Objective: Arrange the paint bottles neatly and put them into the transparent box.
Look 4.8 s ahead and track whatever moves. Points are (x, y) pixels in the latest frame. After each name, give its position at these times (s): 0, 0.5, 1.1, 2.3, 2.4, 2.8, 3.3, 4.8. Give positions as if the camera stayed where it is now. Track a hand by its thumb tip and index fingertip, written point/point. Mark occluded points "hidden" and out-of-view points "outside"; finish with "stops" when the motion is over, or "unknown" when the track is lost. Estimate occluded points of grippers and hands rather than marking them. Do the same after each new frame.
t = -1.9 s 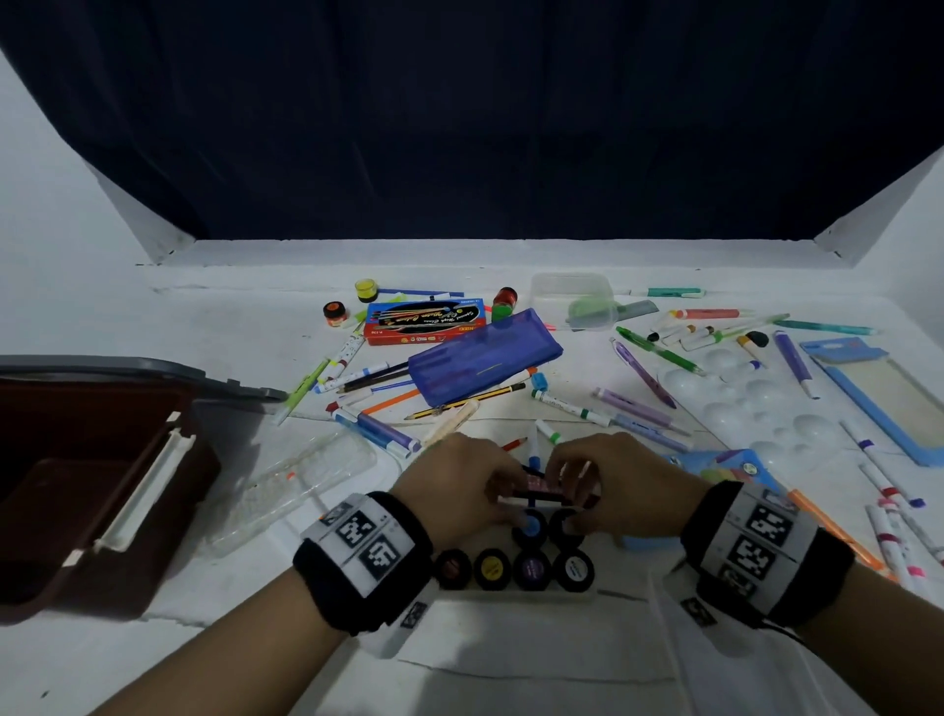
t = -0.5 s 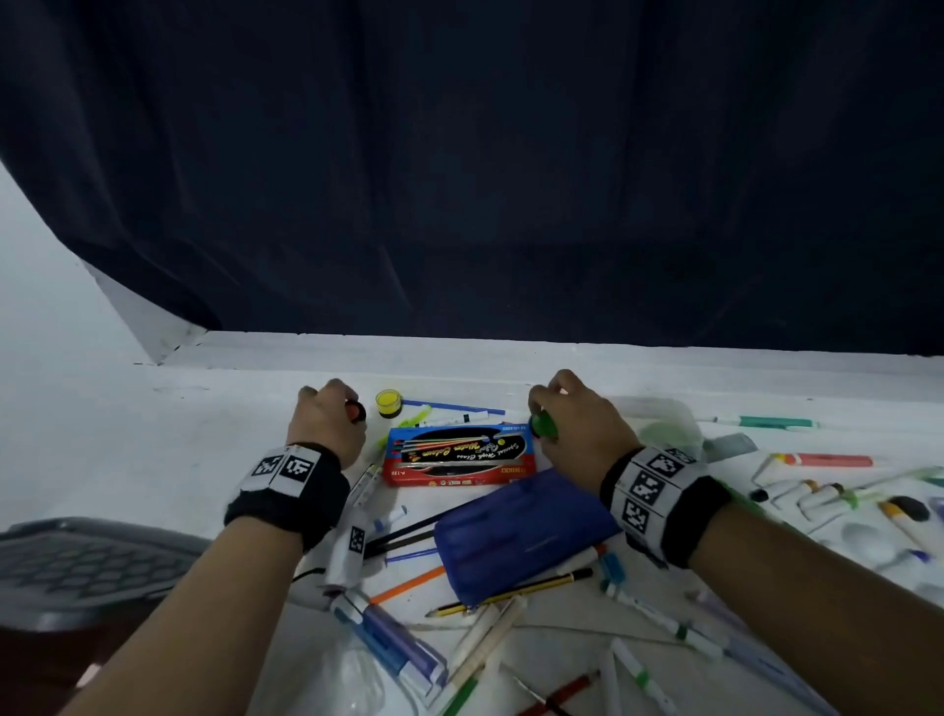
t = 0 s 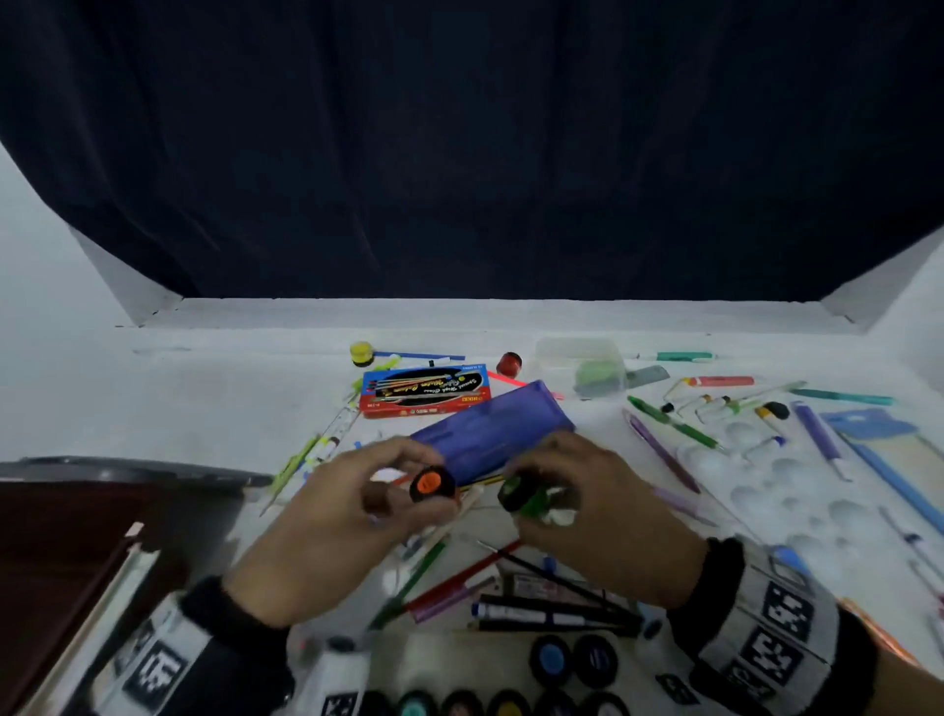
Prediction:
orange paint bottle: (431, 484) (463, 675) (454, 701) hidden hidden hidden hidden hidden
green paint bottle: (522, 493) (509, 686) (502, 696) hidden hidden hidden hidden hidden
yellow paint bottle: (361, 353) (361, 353) (361, 353) (361, 353) (362, 350) (367, 340) (367, 316) (325, 695)
red paint bottle: (509, 363) (509, 363) (509, 363) (509, 363) (507, 360) (499, 345) (488, 325) (364, 703)
left hand: (458, 509)/(449, 466) (470, 683)/(484, 620) (465, 686)/(468, 645) (400, 373)/(392, 372) (398, 361)/(384, 357) (370, 347)/(369, 336) (367, 315)/(368, 306) (397, 706)/(397, 648)
right hand: (519, 524)/(501, 487) (509, 682)/(488, 649) (494, 667)/(499, 664) (499, 393)/(502, 393) (499, 371)/(500, 370) (504, 362)/(494, 351) (493, 338)/(480, 325) (393, 692)/(398, 642)

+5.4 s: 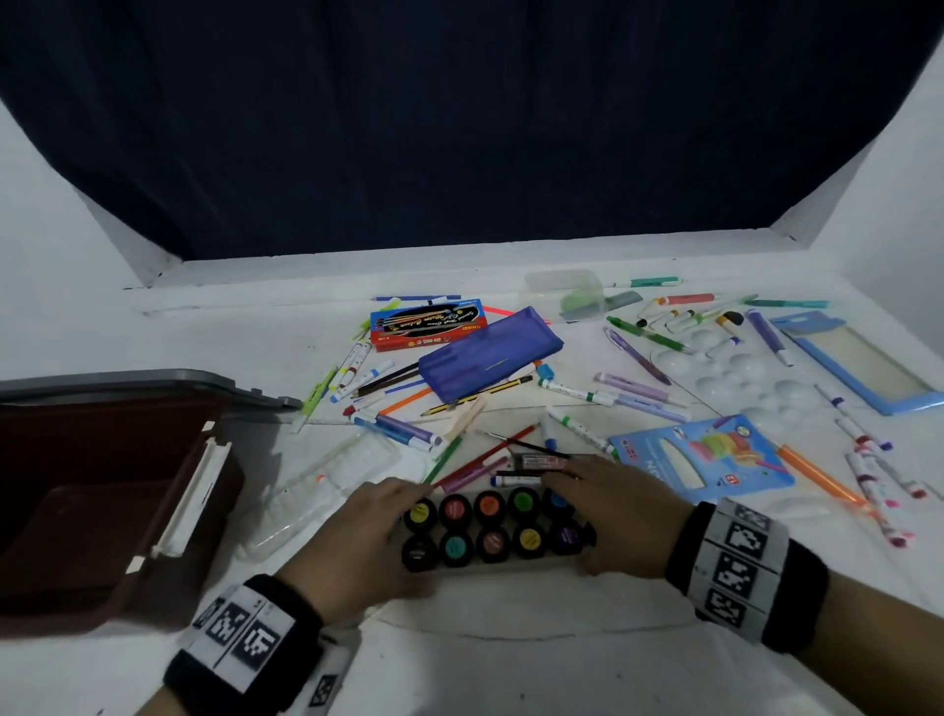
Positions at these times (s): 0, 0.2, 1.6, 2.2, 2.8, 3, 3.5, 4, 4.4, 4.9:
clear paint bottle case: (494, 528) (494, 529) (483, 571) (497, 567) (497, 568) (495, 574) (493, 573) (494, 571) (483, 523) (483, 521)
left hand: (439, 595)/(442, 491) (432, 591)/(437, 490) (408, 645)/(405, 526) (431, 529)/(413, 486) (370, 515)/(380, 486) (365, 562)/(381, 553) (392, 587)/(387, 542) (392, 591)/(389, 539) (388, 531)/(388, 510) (388, 526)/(371, 516)
right hand: (570, 565)/(537, 475) (568, 565)/(537, 481) (546, 615)/(531, 512) (546, 509)/(573, 470) (565, 472)/(572, 478) (564, 524)/(586, 540) (559, 591)/(558, 483) (564, 617)/(561, 517) (543, 565)/(554, 499) (542, 568)/(550, 491)

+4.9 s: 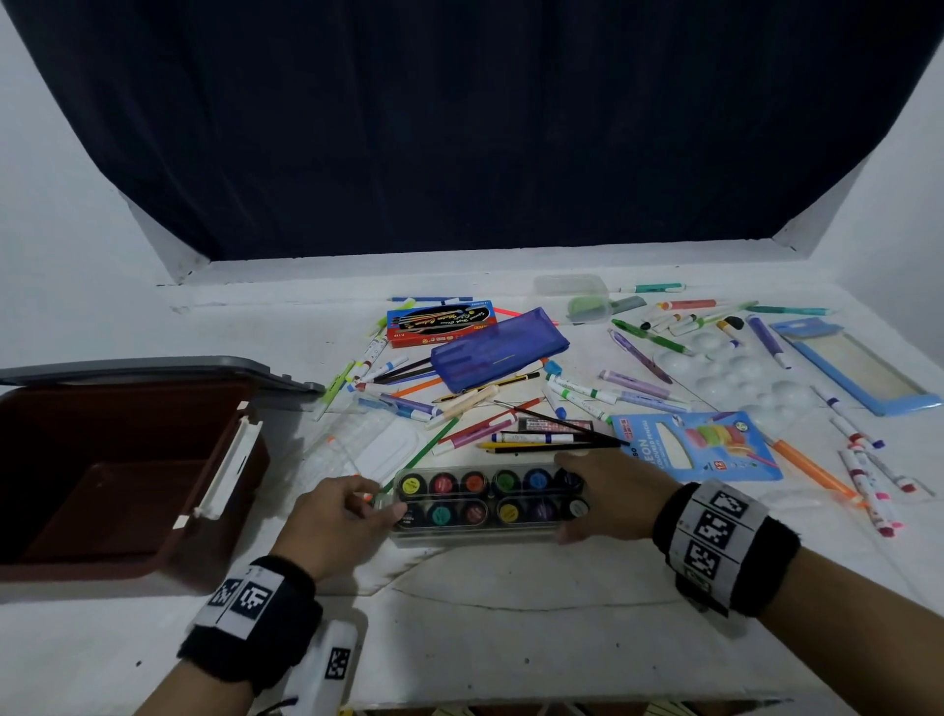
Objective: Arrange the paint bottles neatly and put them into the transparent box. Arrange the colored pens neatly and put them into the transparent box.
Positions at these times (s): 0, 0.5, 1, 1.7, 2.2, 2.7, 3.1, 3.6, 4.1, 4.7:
clear paint bottle case: (491, 500) (492, 501) (491, 499) (458, 485) (309, 434) (177, 456) (185, 463) (172, 470) (169, 470) (153, 482)
left hand: (403, 503)/(387, 494) (400, 522)/(378, 510) (410, 520)/(409, 497) (373, 515)/(361, 486) (87, 460)/(83, 434) outside outside outside outside outside
right hand: (546, 543)/(554, 476) (563, 519)/(604, 491) (558, 505)/(567, 456) (513, 525)/(497, 443) (327, 493)/(325, 383) (102, 492)/(144, 402) (113, 487)/(141, 420) (163, 500)/(154, 425) (169, 495)/(160, 441) (138, 488)/(149, 450)

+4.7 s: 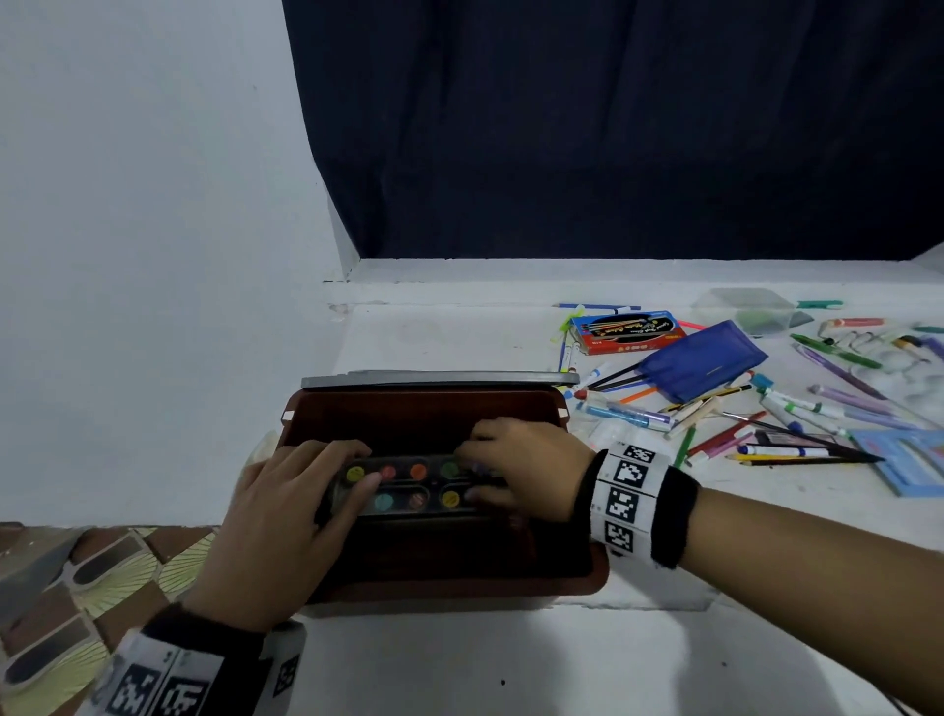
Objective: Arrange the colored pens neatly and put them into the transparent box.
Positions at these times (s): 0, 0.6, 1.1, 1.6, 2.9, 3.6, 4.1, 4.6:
transparent plastic box: (743, 312) (743, 312) (743, 312) (743, 312) (759, 294) (834, 415) (849, 461) (809, 432)
white plastic lid: (656, 456) (656, 456) (656, 456) hidden hidden (627, 444) (622, 450) (683, 403)
left hand: (371, 480)/(370, 463) (775, 489)/(743, 474) (882, 456)/(849, 448) (765, 407)/(730, 391) (767, 415)/(758, 409) (688, 491)/(677, 477) (694, 457)/(656, 422) (759, 397)/(725, 337)
right hand: (470, 495)/(455, 455) (786, 477)/(789, 467) outside/(935, 470) (855, 368)/(840, 360) (800, 336)/(760, 287) (929, 448)/(898, 351) outside/(917, 369) (890, 473)/(868, 391)

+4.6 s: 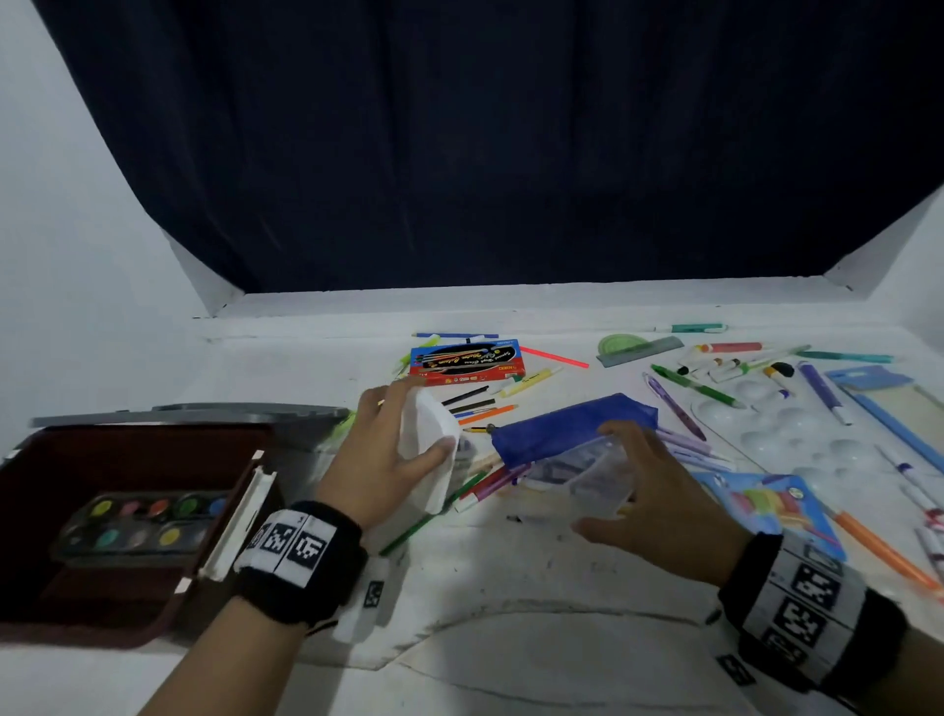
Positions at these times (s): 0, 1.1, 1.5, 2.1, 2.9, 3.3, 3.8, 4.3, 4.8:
transparent plastic box: (578, 475) (531, 562) (515, 556) stops
white plastic lid: (429, 443) (507, 567) (511, 562) (515, 576) stops
blue-purple pencil pouch: (572, 428) (572, 428) (572, 428) (572, 428) (572, 428) (608, 361) (593, 399) stops
lime green highlighter: hidden hidden hidden hidden hidden (409, 386) (476, 503) (509, 546) (519, 551)
peach highlighter: hidden hidden hidden hidden hidden (497, 401) (557, 507) (545, 518) (521, 537)
left hand: (450, 441)/(426, 377) (445, 616)/(455, 520) (472, 539)/(486, 506) (390, 402)/(388, 385) (408, 436)/(391, 424) (408, 393)/(419, 366) (465, 499)/(465, 488) (490, 540)/(489, 526) (501, 541)/(499, 522)
right hand: (571, 530)/(588, 434) (600, 637)/(588, 489) (551, 584)/(564, 488) (503, 460)/(489, 462) (524, 452)/(503, 437) (519, 398)/(508, 399) (578, 485)/(575, 496) (557, 512)/(549, 508) (559, 541)/(549, 542)

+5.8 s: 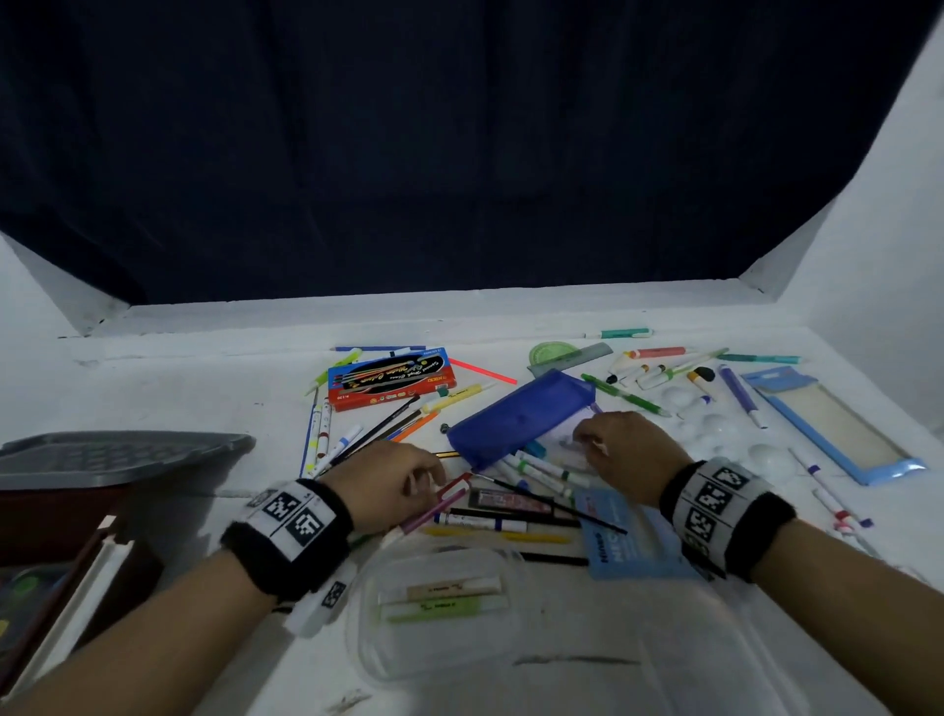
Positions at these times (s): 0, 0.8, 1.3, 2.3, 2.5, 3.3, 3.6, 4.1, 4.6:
pink highlighter: (431, 509) (442, 506) (447, 489) (384, 646) (391, 652) (449, 643) (447, 645) (443, 644) hidden
lilac highlighter: (587, 443) (551, 421) (496, 535) (446, 627) (447, 626) (447, 629) (446, 630) (439, 626) hidden
left hand: (438, 495)/(446, 486) (443, 531)/(445, 498) (434, 501)/(440, 491) (392, 652)/(377, 635) (386, 662)/(393, 641) (430, 642)/(424, 620) (430, 646)/(425, 624) (302, 506)/(309, 500) (300, 501)/(303, 498)
right hand: (591, 441)/(579, 442) (566, 448)/(543, 408) (485, 527)/(488, 509) (471, 611)/(468, 591) (472, 607)/(467, 595) (468, 611)/(459, 606) (463, 610)/(454, 604) (412, 479)/(405, 483) (380, 462)/(364, 465)

